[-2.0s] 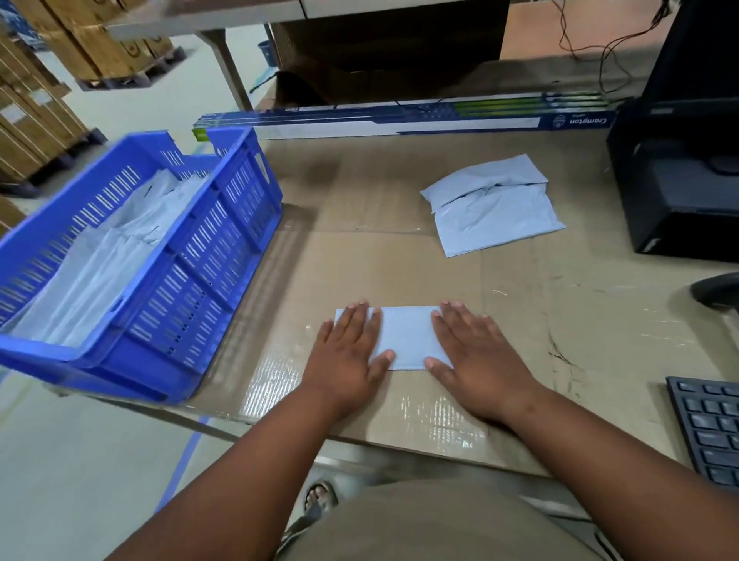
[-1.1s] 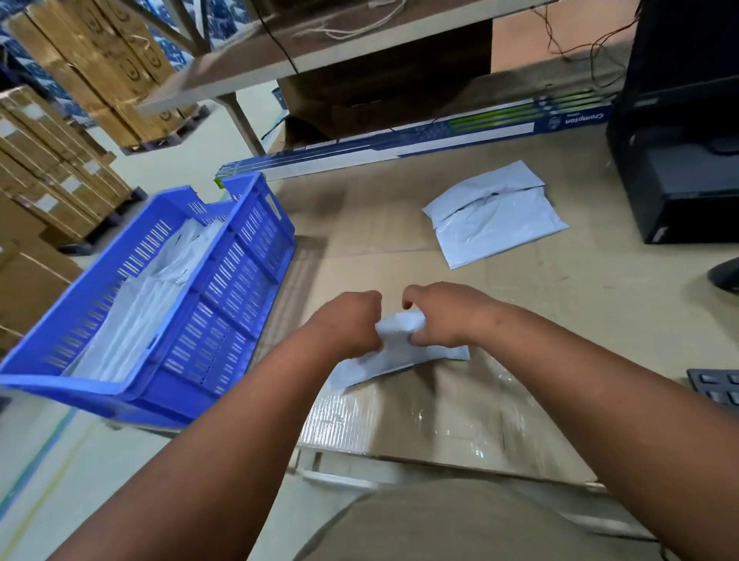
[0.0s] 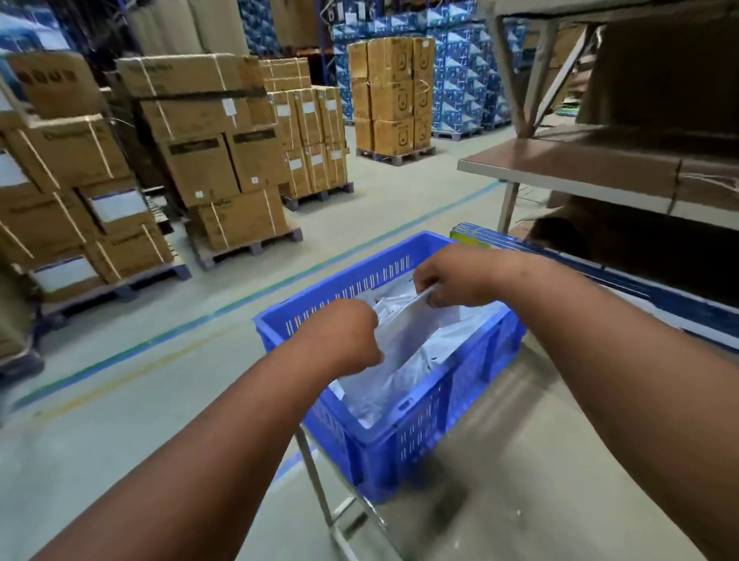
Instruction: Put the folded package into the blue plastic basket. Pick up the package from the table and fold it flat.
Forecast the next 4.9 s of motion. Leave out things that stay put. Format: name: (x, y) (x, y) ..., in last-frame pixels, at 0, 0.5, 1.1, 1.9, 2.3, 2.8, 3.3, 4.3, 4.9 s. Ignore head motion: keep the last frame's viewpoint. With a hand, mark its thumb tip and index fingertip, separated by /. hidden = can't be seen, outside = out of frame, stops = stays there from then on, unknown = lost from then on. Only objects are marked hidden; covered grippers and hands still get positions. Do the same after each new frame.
pale grey plastic mailer package: (404, 333) (396, 386) (398, 395) hidden hidden hidden hidden hidden hidden
left hand: (379, 352)/(360, 344) (360, 399)/(353, 386) (352, 407)/(351, 396) (605, 414)/(606, 391) outside outside outside outside outside/(649, 546)
right hand: (433, 297)/(431, 297) (419, 363)/(415, 362) (417, 367)/(414, 365) (612, 410)/(595, 388) outside outside outside outside outside

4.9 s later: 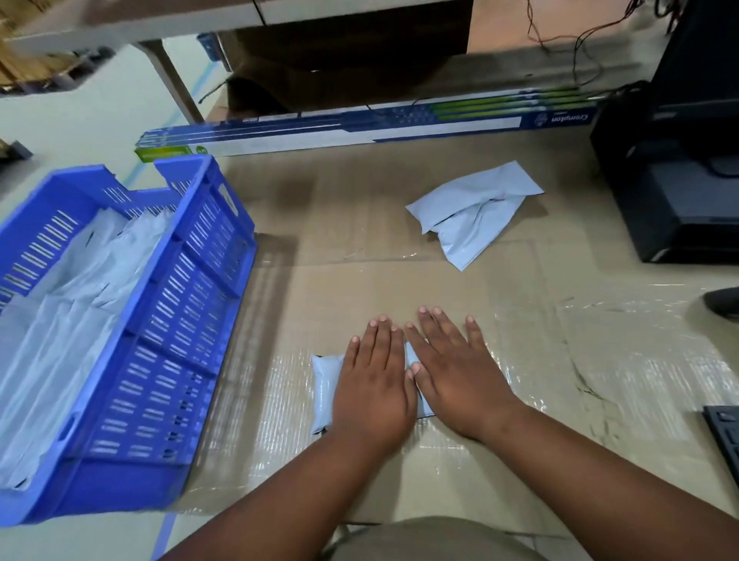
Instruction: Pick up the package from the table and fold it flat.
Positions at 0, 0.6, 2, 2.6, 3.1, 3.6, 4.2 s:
left hand: (404, 367)/(392, 331) (406, 367)/(395, 329) (367, 404)/(347, 356) (354, 441)/(335, 388) (408, 429)/(399, 375) (359, 397)/(356, 417) (357, 421)/(328, 367)
right hand: (418, 362)/(413, 326) (419, 364)/(412, 327) (379, 399)/(371, 356) (361, 445)/(350, 387) (418, 425)/(411, 369) (436, 397)/(424, 359) (429, 403)/(421, 347)

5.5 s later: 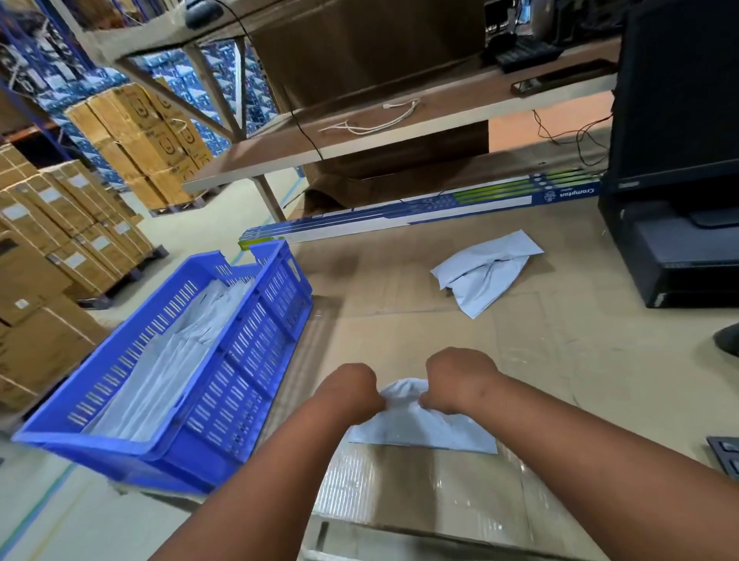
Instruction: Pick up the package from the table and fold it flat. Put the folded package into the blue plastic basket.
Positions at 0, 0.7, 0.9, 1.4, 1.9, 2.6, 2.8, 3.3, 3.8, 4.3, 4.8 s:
pale grey plastic mailer package: (416, 421) (234, 326) (157, 331) (168, 378) (222, 391) (192, 398) hidden hidden hidden hidden hidden
pale grey plastic mailer package: (486, 283) (486, 283) (486, 283) (486, 283) (486, 283) (486, 283) (486, 283) (486, 283) (500, 280) (478, 287) (375, 354)
pale grey plastic mailer package: (486, 254) (486, 254) (486, 254) (486, 254) (486, 254) (486, 254) (486, 254) (486, 254) (484, 257) (467, 272) (373, 330)
left hand: (375, 401)/(363, 401) (179, 341)/(157, 361) (101, 348)/(95, 349) (126, 384)/(120, 387) (193, 434)/(189, 431) (188, 399)/(161, 395) (207, 336)/(197, 318) (420, 320)/(400, 272) (516, 309)/(492, 250) (474, 295)/(463, 270) (359, 375)/(358, 332)
right hand: (429, 398)/(440, 391) (222, 310)/(253, 301) (151, 316)/(166, 305) (203, 341)/(195, 343) (231, 364)/(234, 362) (206, 365)/(203, 357) (199, 332)/(204, 315) (409, 306)/(404, 270) (516, 287)/(510, 247) (495, 286)/(481, 261) (402, 368)/(385, 338)

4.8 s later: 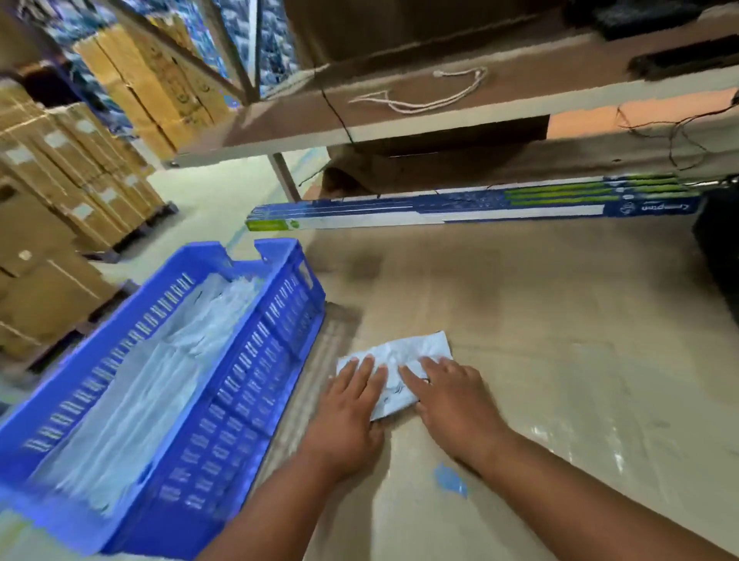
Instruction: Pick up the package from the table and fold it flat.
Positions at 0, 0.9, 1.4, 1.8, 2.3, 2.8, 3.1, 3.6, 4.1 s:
pale grey plastic mailer package: (395, 393) (412, 506) (439, 523) (428, 522) (450, 512) (444, 511) (442, 505) (448, 502) (450, 515)
left hand: (375, 426)/(378, 367) (389, 531)/(393, 494) (407, 557)/(408, 482) (390, 500)/(404, 456) (405, 492)/(406, 440) (404, 491)/(404, 439) (429, 491)/(435, 439) (448, 492)/(451, 439) (458, 501)/(452, 444)
right hand: (428, 419)/(410, 378) (456, 526)/(448, 513) outside/(490, 500) (465, 519)/(453, 477) (415, 490)/(419, 439) (415, 487)/(418, 438) (451, 495)/(446, 447) (463, 497)/(461, 443) (471, 512)/(470, 457)

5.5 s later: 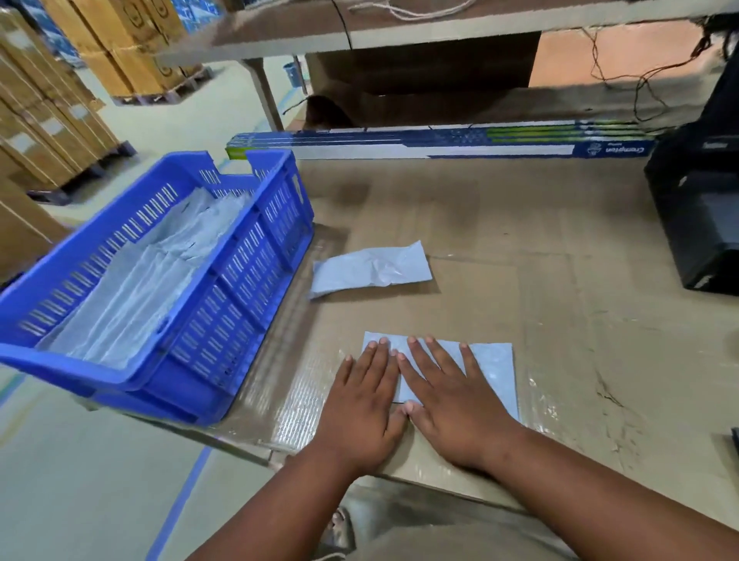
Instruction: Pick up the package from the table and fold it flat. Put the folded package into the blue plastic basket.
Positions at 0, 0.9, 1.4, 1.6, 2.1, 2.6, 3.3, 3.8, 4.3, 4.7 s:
pale grey plastic mailer package: (440, 374) (429, 371) (437, 369) (437, 372) (440, 373) (410, 362) (112, 261) (184, 310) (209, 321) hidden
left hand: (403, 404)/(393, 355) (386, 382)/(377, 340) (424, 375)/(422, 341) (408, 374)/(391, 332) (407, 380)/(414, 314) (364, 345)/(357, 333) (72, 268)/(14, 274) (157, 349)/(141, 344) (177, 369)/(168, 369) (170, 304)/(124, 309)
right hand: (408, 401)/(403, 352) (472, 391)/(480, 343) (436, 391)/(433, 348) (448, 397)/(459, 345) (468, 381)/(472, 325) (441, 341)/(450, 331) (148, 183)/(145, 184) (211, 267)/(219, 260) (227, 293)/(235, 285) (208, 224)/(212, 225)

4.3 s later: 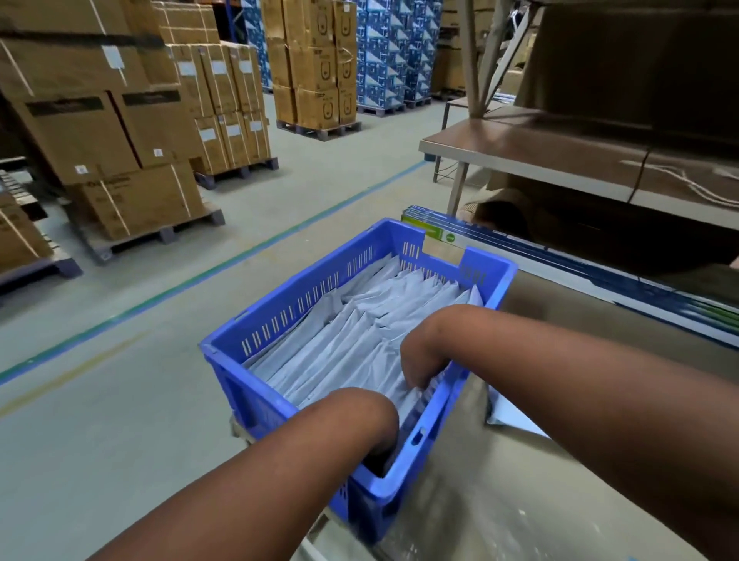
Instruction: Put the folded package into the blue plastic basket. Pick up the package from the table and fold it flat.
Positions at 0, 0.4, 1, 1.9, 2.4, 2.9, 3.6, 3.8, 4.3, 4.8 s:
pale grey plastic mailer package: (514, 414) (514, 414) (548, 414) outside outside outside outside outside outside outside
left hand: (374, 462)/(362, 454) (406, 397)/(366, 385) (563, 462)/(567, 424) outside/(679, 548) (641, 560)/(617, 505) (639, 560)/(617, 510) outside/(678, 545) outside/(677, 541) outside/(690, 548) outside/(629, 553)
right hand: (427, 389)/(436, 384) (461, 328)/(453, 324) (591, 473)/(580, 426) outside outside/(630, 517) outside/(634, 522) outside/(699, 559) outside/(702, 556) outside outside

